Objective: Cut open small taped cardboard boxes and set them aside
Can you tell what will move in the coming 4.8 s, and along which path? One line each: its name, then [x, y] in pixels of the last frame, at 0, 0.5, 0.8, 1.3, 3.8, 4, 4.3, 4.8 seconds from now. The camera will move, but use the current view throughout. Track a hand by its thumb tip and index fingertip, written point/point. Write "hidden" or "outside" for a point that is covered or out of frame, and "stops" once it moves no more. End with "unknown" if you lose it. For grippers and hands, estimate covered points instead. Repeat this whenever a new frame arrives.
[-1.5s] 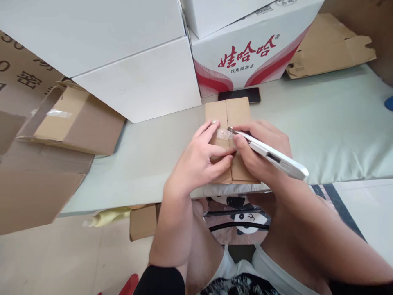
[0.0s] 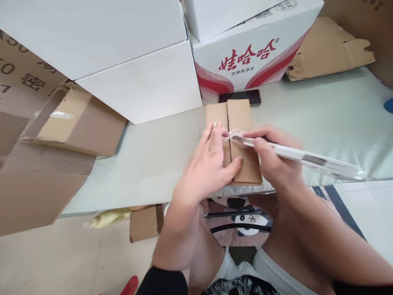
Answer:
small taped cardboard box: [232, 143] [224, 141] [206, 140] [208, 97] hidden [228, 179] [226, 178] [218, 183]
left hand: [238, 158]/[231, 138] [202, 149]/[195, 118] [177, 146]/[174, 132] [198, 140]/[166, 109] unknown
right hand: [256, 139]/[245, 141] [249, 142]/[250, 131] [255, 132]/[255, 118] [231, 140]/[247, 122] [292, 128]/[265, 121] [272, 138]/[249, 126] [267, 142]/[242, 138] [261, 154]/[237, 154]

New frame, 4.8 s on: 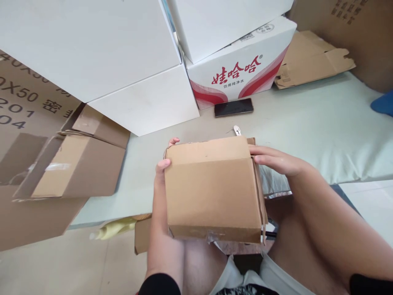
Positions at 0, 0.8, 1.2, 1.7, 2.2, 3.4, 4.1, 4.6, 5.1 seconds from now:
small taped cardboard box: [214, 188] [211, 168] [223, 139] [358, 116] outside hidden [290, 51] stops
small taped cardboard box: [74, 167] [74, 167] [74, 167] [74, 167] [74, 167] [66, 184] [217, 174] [221, 155] [220, 165]
left hand: [173, 157]/[180, 142] [154, 155]/[169, 135] [182, 148]/[179, 141] [181, 143]/[181, 145] [183, 142]/[183, 144] unknown
right hand: [250, 160]/[231, 160] [245, 141]/[248, 126] [258, 141]/[252, 136] [372, 200]/[370, 190] [310, 61]/[301, 67] [33, 192]/[46, 183] [202, 166]/[203, 176] [230, 128]/[215, 129] [249, 175]/[251, 146]

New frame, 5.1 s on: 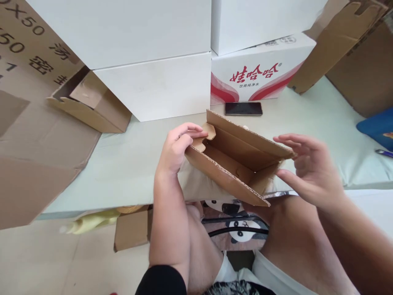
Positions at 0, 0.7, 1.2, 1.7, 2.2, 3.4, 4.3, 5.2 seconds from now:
white utility knife: [246, 129] [246, 129] [246, 129] [246, 129] hidden [250, 137] [280, 148] [267, 129]
small taped cardboard box: [236, 157] [220, 156] [217, 157] [215, 149] [218, 114] [228, 139] [235, 144] [225, 143]
left hand: [193, 140]/[202, 133] [196, 123]/[191, 121] [193, 128]/[187, 125] [181, 124]/[177, 123] [189, 125]/[211, 138] [232, 146]/[235, 138] [247, 155]/[248, 156] [232, 144]/[221, 150]
right hand: [272, 167]/[283, 138] [240, 166]/[231, 145] [256, 170]/[235, 144] [260, 160]/[242, 132] [256, 142]/[255, 108] [252, 149]/[252, 146] [252, 140]/[244, 134] [262, 140]/[264, 131]

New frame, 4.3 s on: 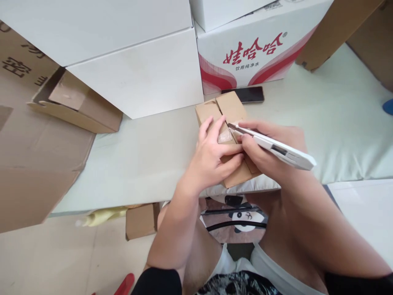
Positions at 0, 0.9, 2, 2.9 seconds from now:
white utility knife: [275, 147] [267, 119] [271, 121] [271, 121]
small taped cardboard box: [228, 139] [217, 140] [218, 101] [218, 123]
left hand: [239, 153]/[242, 154] [219, 143]/[209, 149] [258, 175]/[245, 173] [197, 146]/[190, 130]
right hand: [244, 137]/[235, 130] [260, 133]/[264, 121] [235, 138]/[234, 134] [248, 138]/[269, 107]

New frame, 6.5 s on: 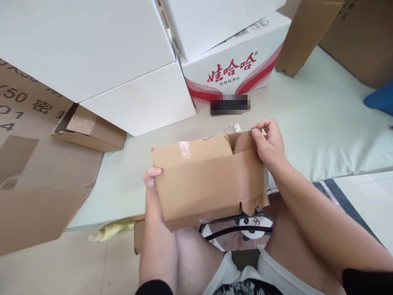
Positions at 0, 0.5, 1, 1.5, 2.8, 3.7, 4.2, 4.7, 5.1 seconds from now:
small taped cardboard box: [209, 179] [218, 143] outside [294, 7] hidden [298, 19] stops
small taped cardboard box: [91, 129] [91, 129] [91, 129] [91, 129] [86, 136] [193, 154] [192, 148] [194, 157] [196, 154]
left hand: [162, 166]/[169, 151] [146, 151]/[153, 146] [163, 146]/[170, 146] [165, 142]/[174, 142] [44, 189]/[64, 193] [147, 138]/[147, 139] [151, 152]/[145, 142] [163, 145]/[150, 136] [156, 146]/[159, 141]
right hand: [251, 131]/[258, 129] [266, 140]/[260, 132] [375, 50]/outside [284, 41]/[296, 53] [99, 142]/[92, 144] [229, 146]/[218, 142] [223, 148]/[217, 126] [219, 153]/[210, 142] [227, 154]/[217, 141]

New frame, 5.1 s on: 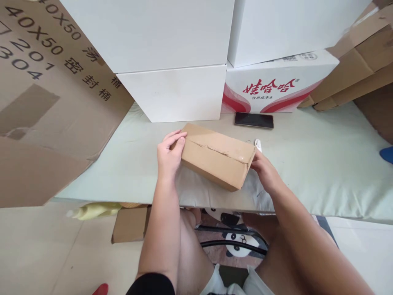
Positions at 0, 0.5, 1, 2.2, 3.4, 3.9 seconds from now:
white utility knife: [259, 146] [259, 146] [259, 146] [303, 157] [357, 182] hidden
small taped cardboard box: [216, 156] [220, 137] [244, 157] [256, 157] [257, 158] [259, 159]
left hand: [184, 137]/[187, 133] [183, 135]/[202, 144] [212, 145]/[211, 151] [243, 163]/[252, 155] [236, 161]/[246, 150] [243, 168]/[250, 163]
right hand: [248, 164]/[239, 149] [249, 167]/[253, 134] [254, 164]/[240, 153] [271, 149]/[267, 143] [314, 153]/[310, 153] [259, 155]/[255, 145]

